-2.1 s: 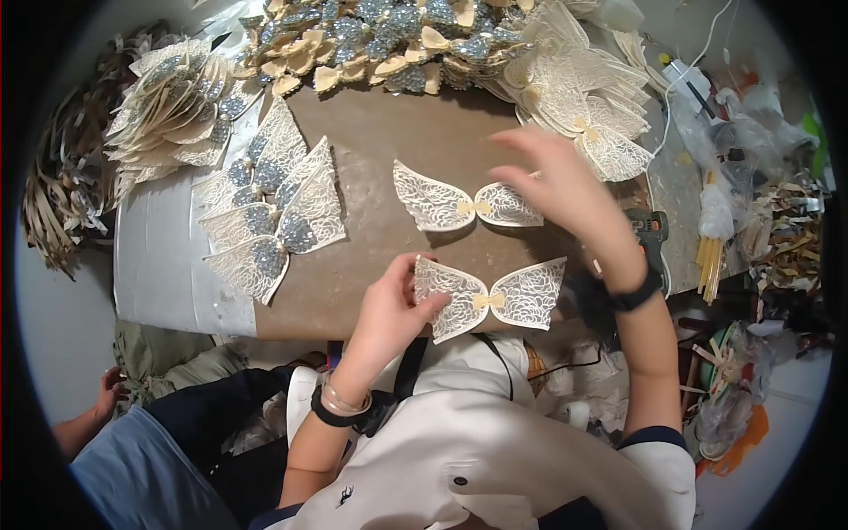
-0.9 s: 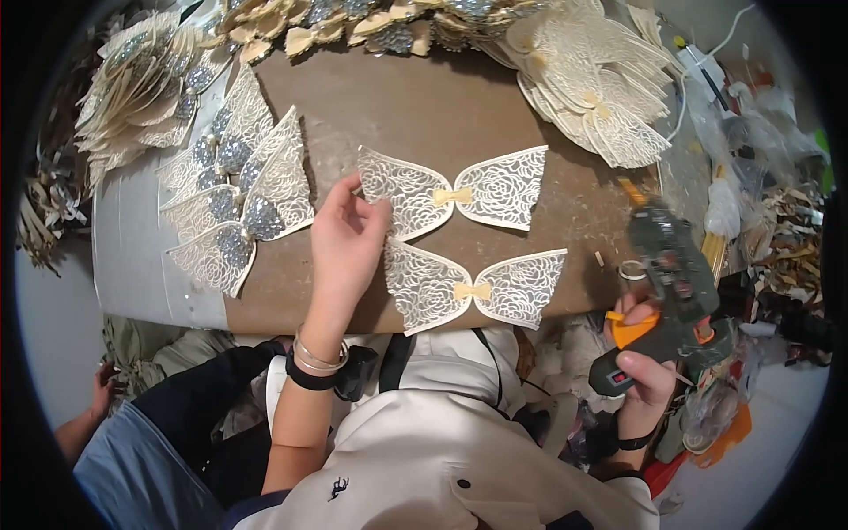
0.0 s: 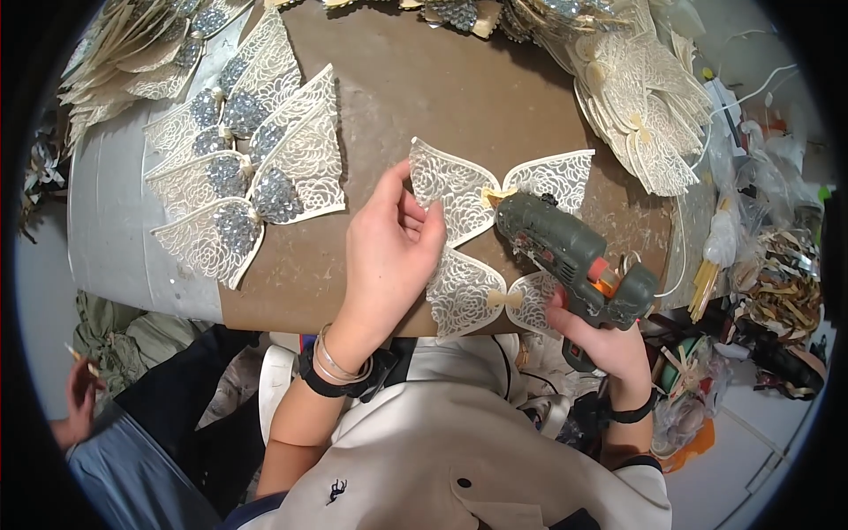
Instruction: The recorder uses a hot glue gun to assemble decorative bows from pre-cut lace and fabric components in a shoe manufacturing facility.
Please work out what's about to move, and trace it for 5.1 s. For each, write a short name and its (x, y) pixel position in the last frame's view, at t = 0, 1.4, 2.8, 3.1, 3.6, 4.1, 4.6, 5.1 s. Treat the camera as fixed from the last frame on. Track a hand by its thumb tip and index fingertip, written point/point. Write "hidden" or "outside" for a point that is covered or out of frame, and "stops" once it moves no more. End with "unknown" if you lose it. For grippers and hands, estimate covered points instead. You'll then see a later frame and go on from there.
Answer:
hot glue gun: (572, 258) (582, 365) (612, 351) (664, 278) (661, 250) stops
silver rhinestone bow: hidden hidden hidden hidden hidden (522, 37) (513, 298) (503, 198)
left hand: (438, 208)/(419, 170) (442, 279)/(399, 200) (430, 273)/(396, 199) (395, 242)/(364, 169) (408, 37)/(424, 8) (301, 76)/(440, 67) (491, 296)/(489, 254) (490, 200)/(477, 163)
right hand: (554, 319)/(558, 296) (555, 410)/(559, 383) (587, 390)/(593, 357) (652, 299)/(640, 285) (684, 288)/(684, 284) (624, 270)/(586, 226) (545, 311)/(543, 286) (526, 199)/(540, 203)

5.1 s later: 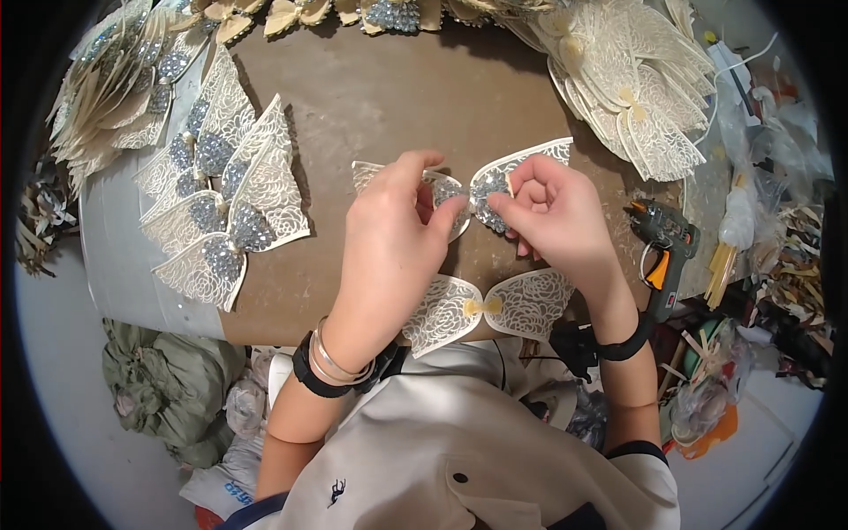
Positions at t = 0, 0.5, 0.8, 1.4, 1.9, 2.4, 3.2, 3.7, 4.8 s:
white lace bow base: (470, 199) (470, 199) (470, 199) (470, 199) (471, 200) (474, 198) (251, 265) (266, 268) (250, 287)
silver rhinestone bow: (470, 203) (471, 201) (472, 200) (471, 196) (472, 193) (481, 182) (259, 259) (272, 262) (251, 285)
silver rhinestone bow: hidden hidden hidden hidden hidden hidden hidden outside (495, 379)
left hand: (456, 206)/(438, 169) (439, 205)/(411, 163) (432, 197)/(404, 143) (435, 196)/(403, 148) (442, 193)/(424, 162) (447, 178)/(431, 171) (253, 284)/(237, 273) (251, 282)/(228, 269) (473, 405)/(464, 381)
right hand: (497, 200)/(514, 203) (498, 191)/(519, 199) (504, 196)/(528, 196) (492, 201)/(513, 169) (494, 193)/(501, 164) (499, 183)/(493, 148) (336, 181)/(334, 143) outside (511, 387)/(524, 372)

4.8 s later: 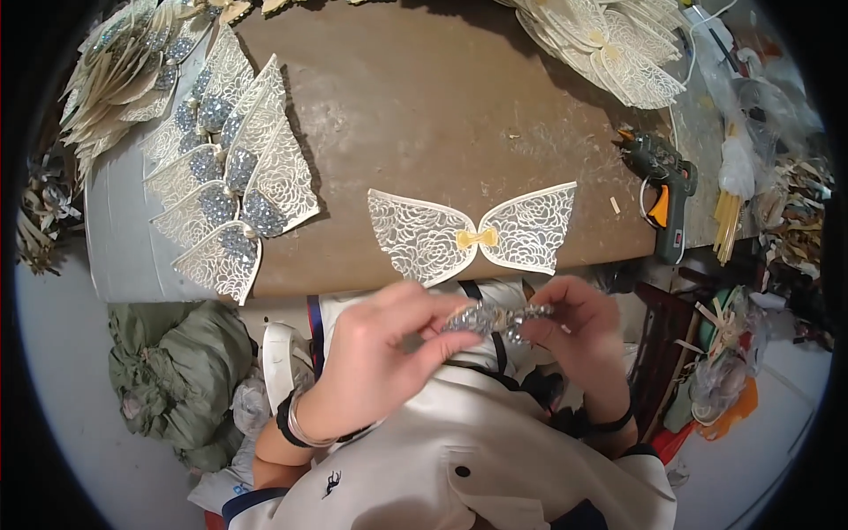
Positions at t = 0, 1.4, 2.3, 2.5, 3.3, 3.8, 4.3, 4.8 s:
white lace bow base: (477, 238) (477, 238) (305, 250) (288, 255) stops
silver rhinestone bow: (497, 319) (474, 248) (311, 247) (292, 252) stops
white lace bow base: hidden hidden hidden hidden (573, 43) (585, 25) (517, 222) (493, 108)
left hand: (473, 343)/(460, 313) (443, 242)/(425, 191) (300, 274)/(263, 264) (273, 273)/(231, 250) (457, 285)/(450, 250) (444, 294)/(443, 269) (463, 222)/(447, 196) (422, 132)/(423, 147)
right hand: (515, 326)/(528, 309) (499, 235)/(527, 236) (514, 210)/(524, 205) (605, 169)/(605, 189) (590, 80)/(606, 64) (632, 57)/(635, 42) (598, 243)/(593, 192) (582, 239)/(613, 150)

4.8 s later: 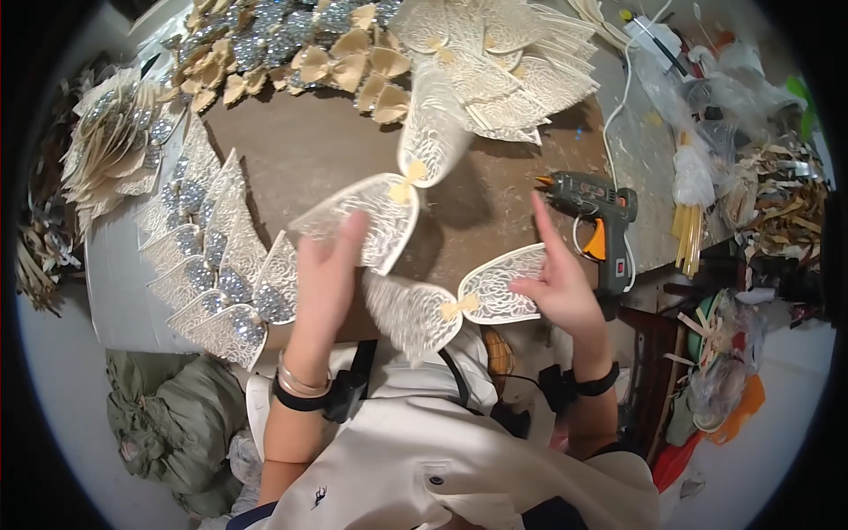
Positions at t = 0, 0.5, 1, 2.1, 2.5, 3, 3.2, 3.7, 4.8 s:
hot glue gun: (599, 212) (598, 213) (611, 244) (490, 223) (514, 238) (531, 339) (518, 338) (540, 332) hidden
white lace bow base: (408, 183) (407, 196) (416, 206) (402, 207) stops
white lace bow base: (458, 306) (446, 299) (446, 299) (446, 299) (446, 299) (444, 297) (443, 299) (443, 298) (433, 285)
left hand: (350, 212)/(356, 222) (368, 223)/(357, 204) (365, 229)/(326, 196) (361, 229)/(313, 187) (370, 235)/(306, 195) (372, 295)/(313, 230) (372, 294)/(317, 229) (372, 294)/(317, 231) (349, 279)/(288, 218)
right hand: (515, 286)/(540, 196) (602, 254)/(619, 236) (598, 316)/(611, 248) (514, 291)/(520, 270) (528, 305)/(529, 276) (539, 392)/(531, 368) (522, 386)/(524, 362) (539, 380)/(547, 366) (482, 107)/(487, 93)

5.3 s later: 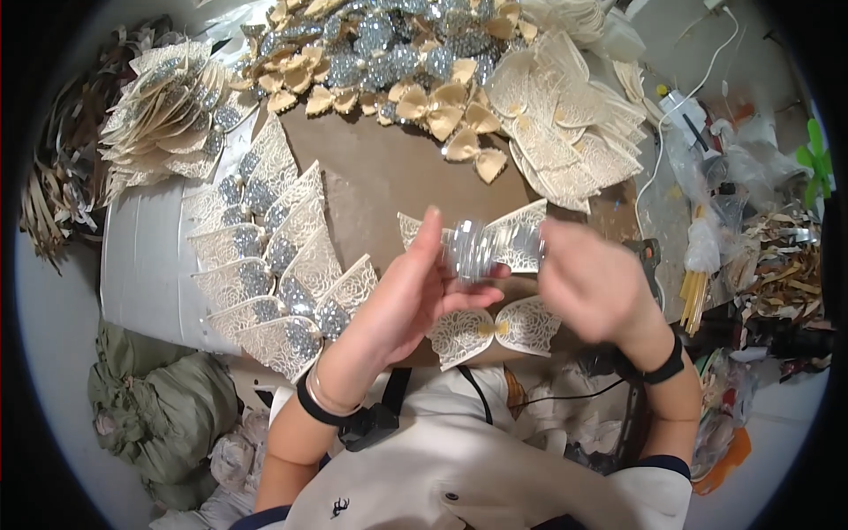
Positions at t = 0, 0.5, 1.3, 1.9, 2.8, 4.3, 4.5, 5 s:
silver rhinestone bow: (493, 248) (505, 314) (477, 248) stops
silver rhinestone bow: hidden hidden hidden hidden (497, 373) (494, 328) (493, 325) (499, 329)
left hand: (448, 225)/(488, 244) (487, 331)/(490, 308) (456, 255)/(443, 248) (457, 292)/(459, 266) (481, 379)/(482, 363) (476, 364)/(494, 339) (480, 365)/(492, 344) (311, 294)/(322, 257)
right hand: (553, 274)/(553, 267) (521, 330)/(514, 313) (489, 249)/(512, 238) (493, 253)/(517, 249) (533, 384)/(531, 365) (511, 323)/(531, 324) (517, 320)/(527, 315) (526, 316)/(523, 307)

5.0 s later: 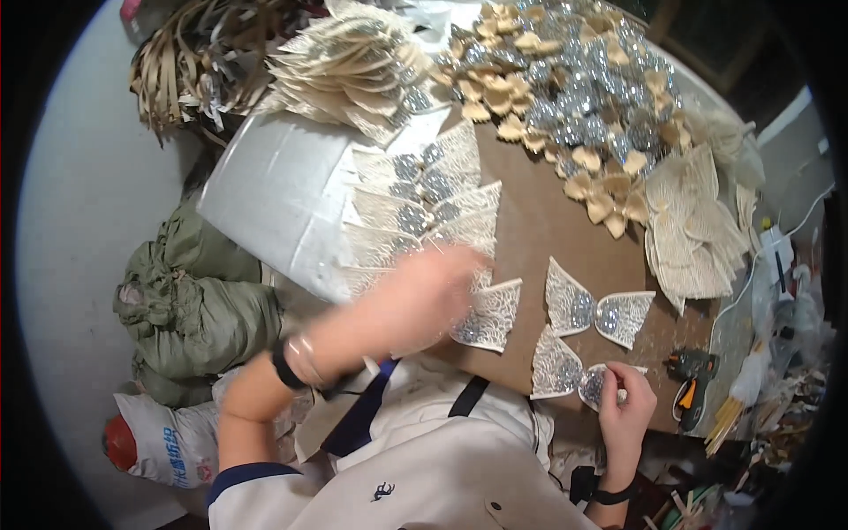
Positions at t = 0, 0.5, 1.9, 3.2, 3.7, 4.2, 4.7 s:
lace bow with rhinestone center: (419, 160) (421, 168) (486, 324) (487, 332) (476, 338) (456, 344) (450, 345)
left hand: (459, 290)/(483, 264) (416, 174)/(403, 162) (486, 350)/(467, 317) (480, 372)/(475, 360) (469, 371)/(470, 353) (463, 362)/(447, 361) (456, 362)/(456, 358)
right hand: (609, 377)/(609, 369) (512, 368)/(508, 354) (503, 330)/(508, 283) (491, 341)/(504, 304) (480, 342)/(488, 326) (464, 342)/(473, 324) (458, 335)/(458, 320)

